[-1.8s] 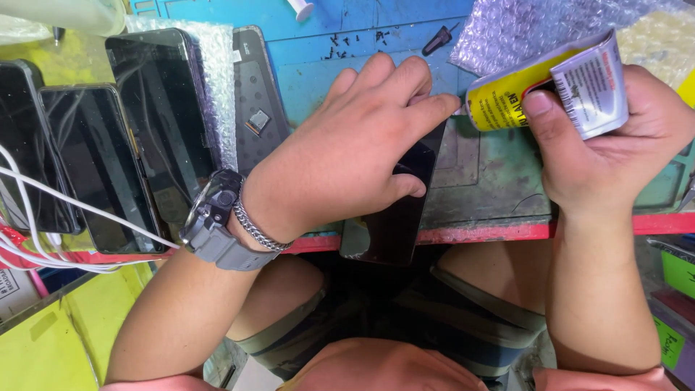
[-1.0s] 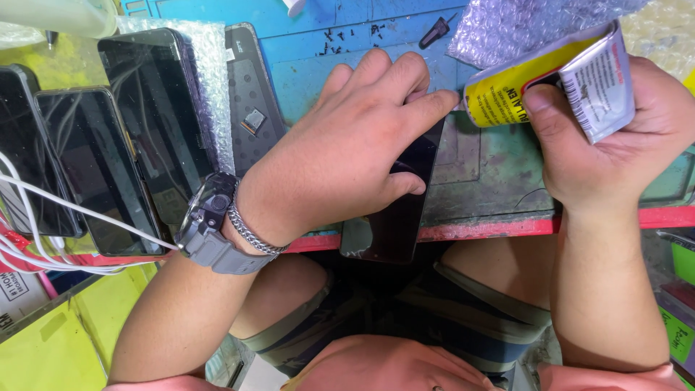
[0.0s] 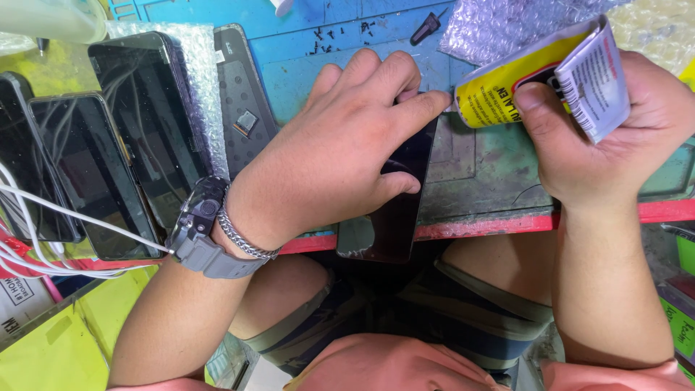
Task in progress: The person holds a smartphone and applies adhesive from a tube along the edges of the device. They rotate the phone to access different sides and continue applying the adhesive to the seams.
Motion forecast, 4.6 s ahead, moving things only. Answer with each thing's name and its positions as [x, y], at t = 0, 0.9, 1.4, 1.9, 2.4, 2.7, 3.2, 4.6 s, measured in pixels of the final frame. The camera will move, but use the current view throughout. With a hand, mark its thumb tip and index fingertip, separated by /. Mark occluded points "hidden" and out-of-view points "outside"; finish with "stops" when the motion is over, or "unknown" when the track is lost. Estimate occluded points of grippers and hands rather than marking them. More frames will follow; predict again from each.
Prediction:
yellow and silver adhesive tube: [543, 80] [542, 87] [541, 91] [539, 96] [536, 100] [535, 103] [532, 109] [527, 131]
left hand: [411, 189]/[443, 105] [409, 188]/[440, 110] [408, 188]/[436, 116] [407, 191]/[435, 120] [408, 190]/[436, 122] [409, 191]/[436, 125] [402, 193]/[436, 128] [399, 198]/[436, 140]
right hand: [526, 82]/[549, 95] [525, 82]/[552, 101] [519, 89]/[548, 86] [520, 88]/[553, 120] [514, 96]/[541, 93] [515, 99]/[540, 88] [512, 103]/[536, 97] [511, 129]/[534, 113]

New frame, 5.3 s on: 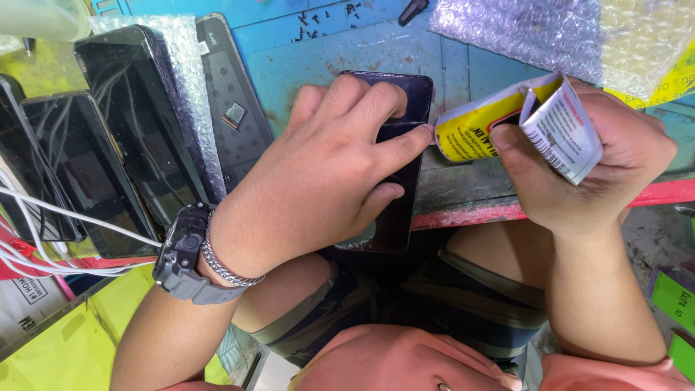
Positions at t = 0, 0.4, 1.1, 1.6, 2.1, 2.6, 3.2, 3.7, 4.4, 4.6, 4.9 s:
yellow and silver adhesive tube: [518, 126] [517, 130] [514, 142] [512, 153] [509, 166] [507, 175] [506, 186] [504, 193] [502, 202] [501, 204] [500, 208]
left hand: [391, 191]/[423, 132] [391, 193]/[422, 136] [390, 197]/[420, 145] [388, 201]/[421, 152] [392, 199]/[418, 157] [390, 196]/[417, 163] [390, 197]/[413, 170] [391, 200]/[409, 179] [390, 203]/[411, 186] stops
right hand: [499, 119]/[528, 132] [498, 126]/[533, 149] [499, 136]/[522, 155] [500, 148]/[524, 167] [497, 161]/[523, 185] [494, 170]/[529, 205] [491, 177]/[513, 202] [489, 185]/[514, 209] [484, 192]/[509, 218] [484, 195]/[512, 222] [484, 196]/[507, 219]

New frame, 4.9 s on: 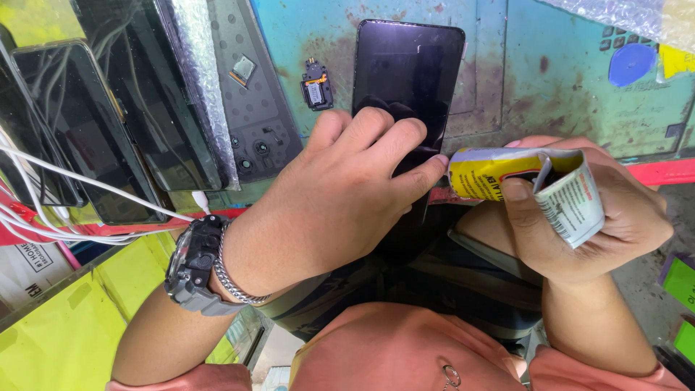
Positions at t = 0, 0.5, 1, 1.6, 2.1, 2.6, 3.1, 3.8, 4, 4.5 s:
yellow and silver adhesive tube: [527, 184] [525, 189] [520, 196] [516, 204] [513, 212] [510, 216] [507, 224] [503, 232] [502, 235] [498, 241]
left hand: [407, 179]/[432, 161] [414, 184]/[433, 167] [411, 192]/[431, 175] [393, 196]/[431, 180] [383, 201]/[431, 184] [383, 207]/[428, 191] [378, 213]/[427, 199] [379, 221]/[425, 205] [380, 221]/[424, 209] [381, 223]/[428, 213]
right hand: [509, 171]/[533, 196] [504, 176]/[527, 196] [506, 186]/[530, 206] [501, 195]/[526, 213] [499, 200]/[524, 220] [495, 208]/[515, 219] [493, 210]/[513, 227] [488, 223]/[508, 233] [489, 224]/[509, 238] [482, 234]/[503, 241]

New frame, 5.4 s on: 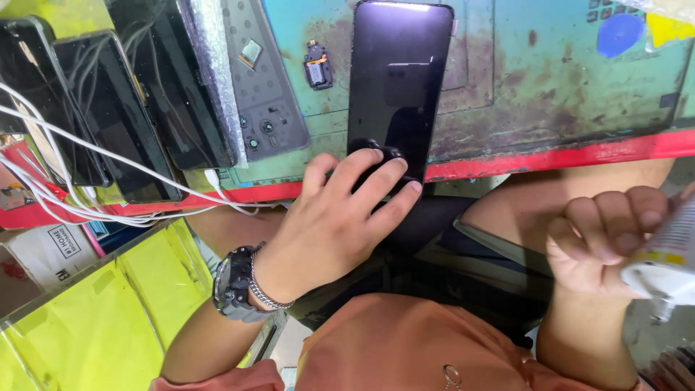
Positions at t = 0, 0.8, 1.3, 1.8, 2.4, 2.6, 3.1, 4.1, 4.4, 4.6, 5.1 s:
black smartphone: [394, 100] [389, 101] [395, 108] [395, 108] [393, 116] [382, 118] [363, 123] [422, 154] [427, 155] [432, 157] [429, 162]
yellow and silver adhesive tube: [671, 258] [633, 229] [609, 237] [666, 238] [654, 228] [650, 220] [631, 213] [607, 208] stops
left hand: [379, 201]/[412, 187] [390, 228]/[399, 255] [408, 235]/[403, 202] [399, 248]/[396, 231] [406, 127]/[469, 130] [456, 122]/[492, 124] [423, 149]/[455, 141] [483, 135]/[481, 113] [494, 136]/[486, 112] [508, 138]/[490, 115] [498, 145]/[480, 126]
right hand: [689, 201]/[651, 227] [642, 235]/[601, 233] [615, 239]/[580, 235] [675, 237]/[632, 227] [677, 236]/[628, 220] [662, 225]/[628, 209] [638, 215]/[617, 203] [617, 210]/[597, 196] stops

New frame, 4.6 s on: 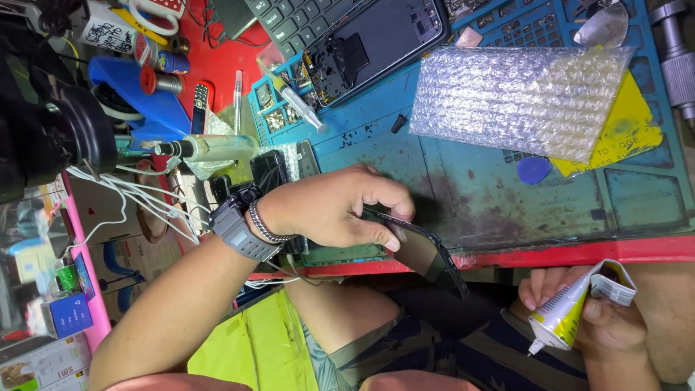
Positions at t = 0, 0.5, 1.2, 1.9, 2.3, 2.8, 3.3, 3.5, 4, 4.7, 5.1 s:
black smartphone: [419, 250] [419, 254] [399, 221] [399, 217] [401, 216] [400, 216] [400, 217] [401, 216] [402, 217] [402, 211] [402, 211]
yellow and silver adhesive tube: [576, 304] [574, 304] [574, 305] [576, 303] [573, 304] [571, 303] [571, 302] [571, 299] [565, 294] [631, 349] [569, 261]
left hand: [402, 246]/[398, 231] [400, 249]/[397, 236] [391, 219]/[363, 225] [378, 245]/[357, 209] [419, 257]/[409, 193] [420, 256]/[409, 190] [427, 234]/[421, 204] [431, 233]/[421, 206] [429, 239]/[418, 194] [405, 348]/[437, 295] [354, 355]/[364, 328]
right hand: [589, 308]/[564, 292] [588, 308]/[562, 292] [586, 308]/[561, 292] [587, 306]/[560, 293] [585, 308]/[556, 292] [580, 307]/[550, 290] [579, 304]/[552, 291] [578, 299]/[552, 289] [579, 295]/[553, 285] [657, 327]/[634, 319] [643, 188]/[625, 171]

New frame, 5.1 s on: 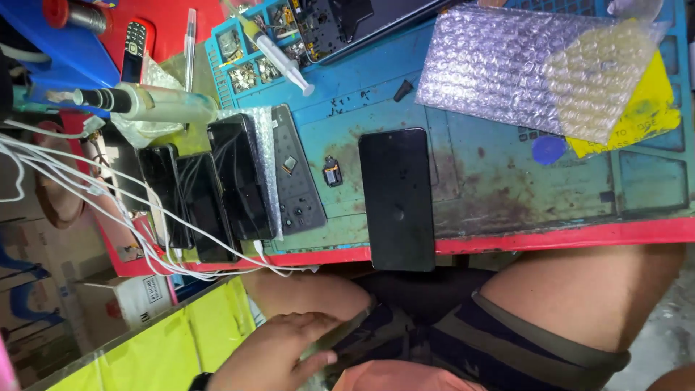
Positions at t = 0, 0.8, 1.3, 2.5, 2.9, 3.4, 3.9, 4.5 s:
yellow and silver adhesive tube: [572, 256] [477, 86] [474, 89] [474, 91] [475, 94] [480, 102] [483, 109] [484, 112]
left hand: [336, 358]/[343, 326] [402, 172]/[419, 127] [402, 172]/[417, 129] [402, 172]/[419, 131] [400, 171]/[420, 132] [402, 173]/[422, 134] stops
right hand: [650, 186]/[632, 169] [460, 90]/[489, 103] [455, 93]/[476, 89] [453, 92]/[477, 98] [453, 95]/[481, 106] [462, 102]/[497, 130] [467, 106]/[499, 132] [468, 112]/[498, 138]

